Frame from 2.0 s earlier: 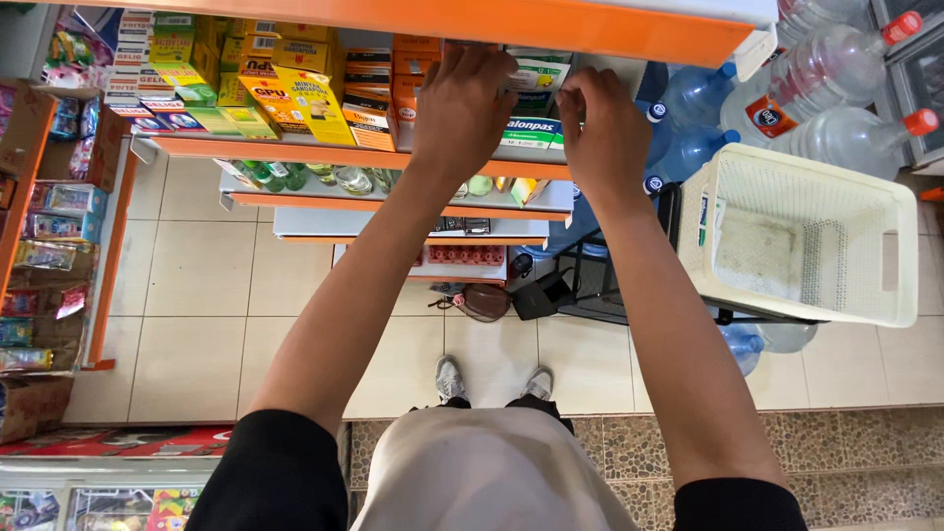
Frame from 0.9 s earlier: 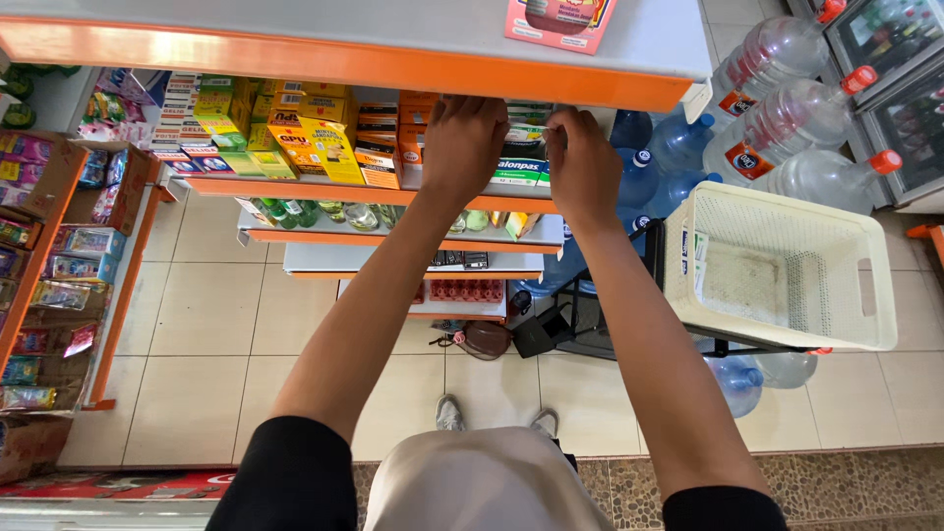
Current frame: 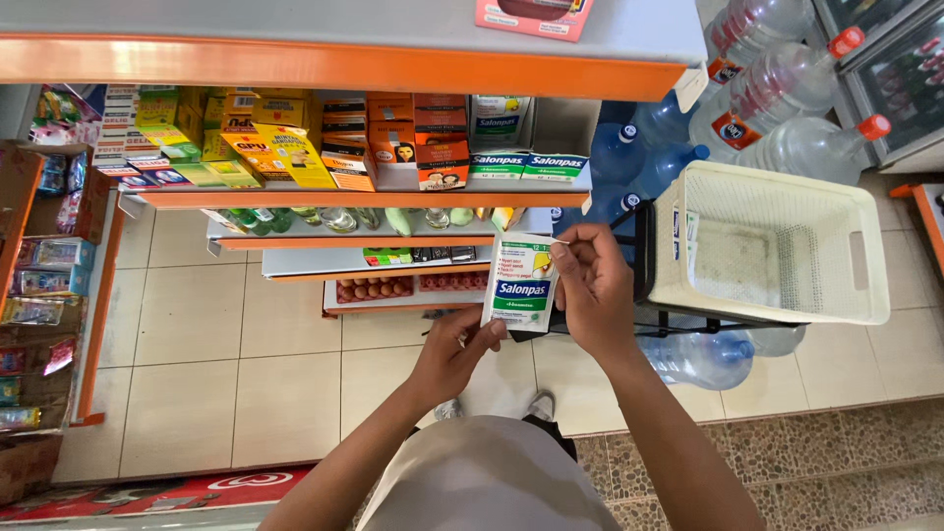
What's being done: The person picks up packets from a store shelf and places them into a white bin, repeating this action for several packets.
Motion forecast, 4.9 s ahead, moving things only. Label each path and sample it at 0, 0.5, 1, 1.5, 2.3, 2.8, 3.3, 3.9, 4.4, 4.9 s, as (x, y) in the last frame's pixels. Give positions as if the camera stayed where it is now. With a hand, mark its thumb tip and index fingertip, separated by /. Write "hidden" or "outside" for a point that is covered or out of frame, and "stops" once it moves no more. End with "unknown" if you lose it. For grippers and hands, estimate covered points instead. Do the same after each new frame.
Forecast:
white and green Salonpas packet: (522, 283) (557, 283) (664, 291) (798, 220) (800, 208) (739, 248) (674, 279) (665, 294) stops
left hand: (503, 323)/(504, 344) (520, 311)/(526, 339) (624, 305)/(616, 330) (763, 232)/(748, 258) (802, 199)/(813, 186) (735, 232)/(738, 219) (657, 293)/(653, 286) (650, 310)/(647, 312) (657, 310)/(648, 309) (650, 319)/(637, 315)
right hand: (560, 249)/(560, 245) (598, 255)/(600, 254) (705, 284)/(706, 283) (834, 214)/(828, 215) (806, 202)/(799, 201) (748, 262)/(732, 247) (682, 277)/(670, 272) (684, 289)/(679, 281) (686, 300)/(677, 301) (687, 306)/(679, 313)

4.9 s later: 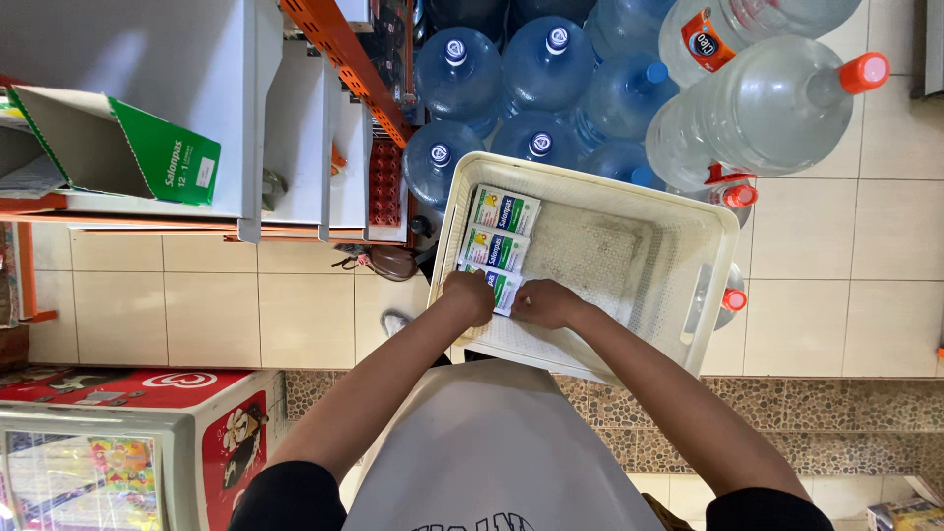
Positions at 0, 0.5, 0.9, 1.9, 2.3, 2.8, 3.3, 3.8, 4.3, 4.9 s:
left hand: (483, 311)/(478, 300) (484, 308)/(479, 302) (482, 309)/(478, 301) (496, 306)/(485, 290) (466, 297)/(467, 303) (335, 307)/(341, 319) (150, 358)/(162, 369) (78, 369)/(97, 371) (12, 389)/(28, 381) outside
right hand: (515, 307)/(514, 310) (520, 290)/(513, 283) (519, 272)/(509, 248) (520, 268)/(510, 242) (526, 285)/(517, 285) (432, 294)/(426, 294) (260, 343)/(264, 338) (191, 381)/(200, 373) (120, 367)/(130, 355) (63, 251)/(72, 237)

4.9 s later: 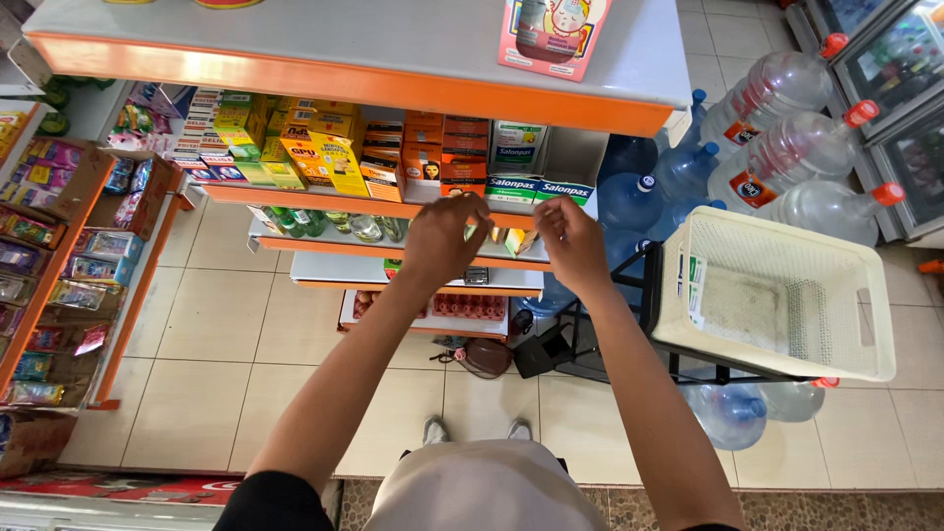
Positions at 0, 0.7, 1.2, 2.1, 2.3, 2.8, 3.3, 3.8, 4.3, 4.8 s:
white and green Salonpas packet: (516, 145) (516, 145) (531, 177) (509, 294) (507, 294) (529, 303) (608, 302) (752, 271) (807, 246) (727, 276)
left hand: (484, 222)/(486, 218) (499, 169)/(499, 161) (520, 197)/(505, 153) (507, 315)/(508, 326) (506, 312)/(503, 322) (503, 310)/(499, 347) (578, 309)/(555, 342) (723, 279)/(695, 307) (802, 240)/(786, 246) (699, 282)/(707, 275)
right hand: (543, 215)/(538, 211) (545, 165)/(539, 162) (579, 166)/(569, 165) (543, 263)/(534, 265) (516, 282)/(518, 286) (556, 283)/(541, 293) (642, 285)/(618, 300) (777, 268)/(768, 283) (810, 250)/(804, 255) (740, 282)/(738, 267)

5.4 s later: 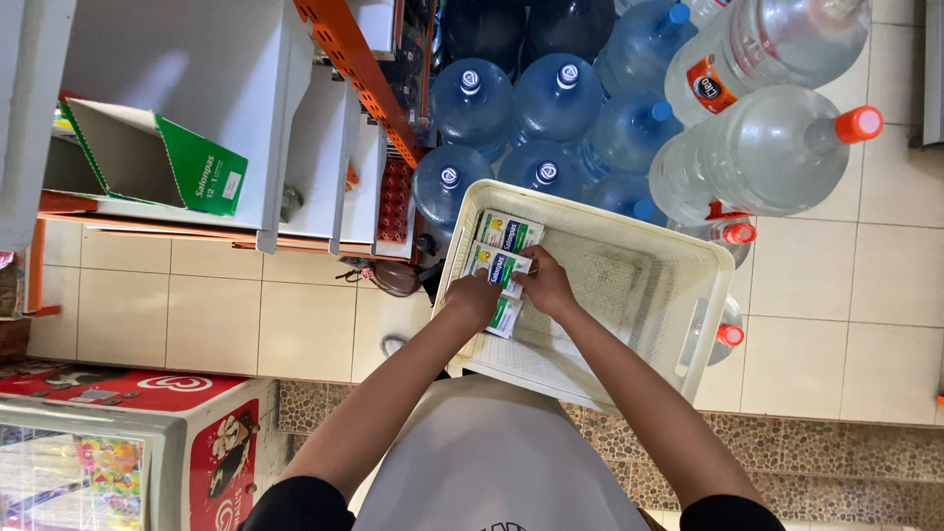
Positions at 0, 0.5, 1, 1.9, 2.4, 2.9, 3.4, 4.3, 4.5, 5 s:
left hand: (484, 303)/(495, 299) (487, 323)/(490, 321) (496, 336)/(488, 324) (501, 334)/(489, 322) (449, 320)/(456, 317) (304, 340)/(317, 342) (155, 373)/(179, 369) outside (34, 164)/outside (68, 160)/(48, 135)
right hand: (513, 274)/(518, 257) (514, 272)/(529, 254) (515, 276)/(528, 282) (517, 292)/(523, 280) (521, 302)/(526, 281) (421, 324)/(420, 298) (305, 352)/(319, 329) (24, 140)/(46, 131) (49, 150)/(55, 125) (72, 174)/(74, 167)

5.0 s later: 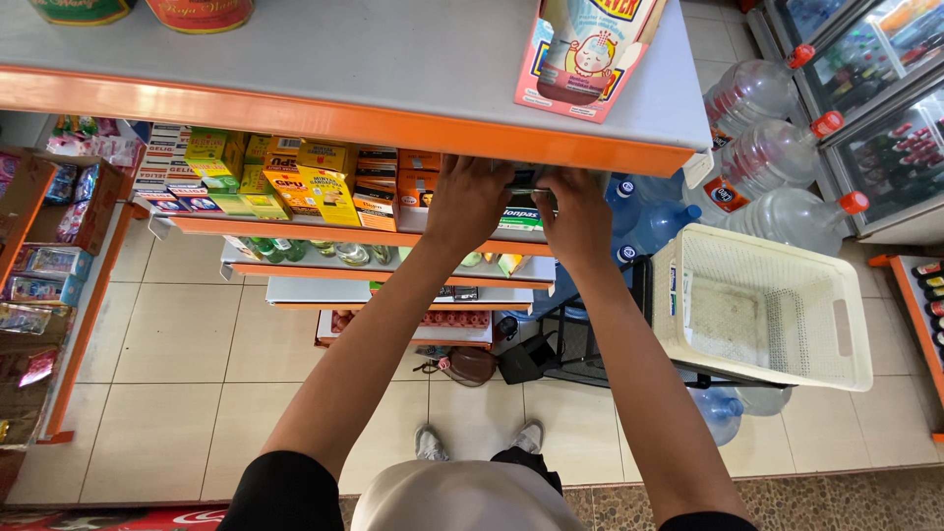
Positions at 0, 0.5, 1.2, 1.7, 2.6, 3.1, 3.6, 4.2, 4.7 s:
white and green Salonpas packet: (524, 189) (523, 193) (544, 314) (537, 349) (578, 383) (704, 349) (731, 315) (670, 347) (660, 350)
left hand: (501, 189)/(511, 170) (503, 207)/(502, 177) (531, 345)/(535, 360) (514, 372)/(500, 415) (581, 376)/(575, 350) (710, 336)/(696, 327) (698, 315)/(695, 314) (664, 351)/(662, 355) (650, 363)/(642, 365)
right hand: (538, 190)/(539, 186) (551, 197)/(552, 200) (574, 291)/(581, 287) (563, 314)/(554, 314) (578, 397)/(578, 391) (705, 363)/(694, 357) (748, 318)/(745, 310) (680, 342)/(671, 335) (678, 348)/(682, 338)

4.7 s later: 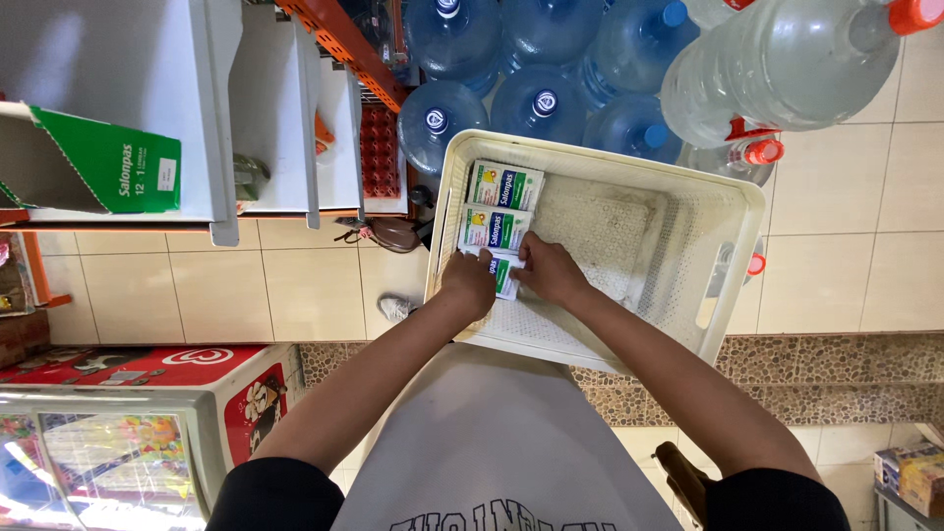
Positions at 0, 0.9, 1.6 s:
white and green Salonpas packet: (497, 274) (498, 272) (450, 311)
left hand: (483, 288)/(482, 285) (483, 288)/(478, 287) (435, 304)/(436, 303)
right hand: (512, 276)/(524, 261) (510, 238)/(526, 243) (534, 282)/(540, 291)

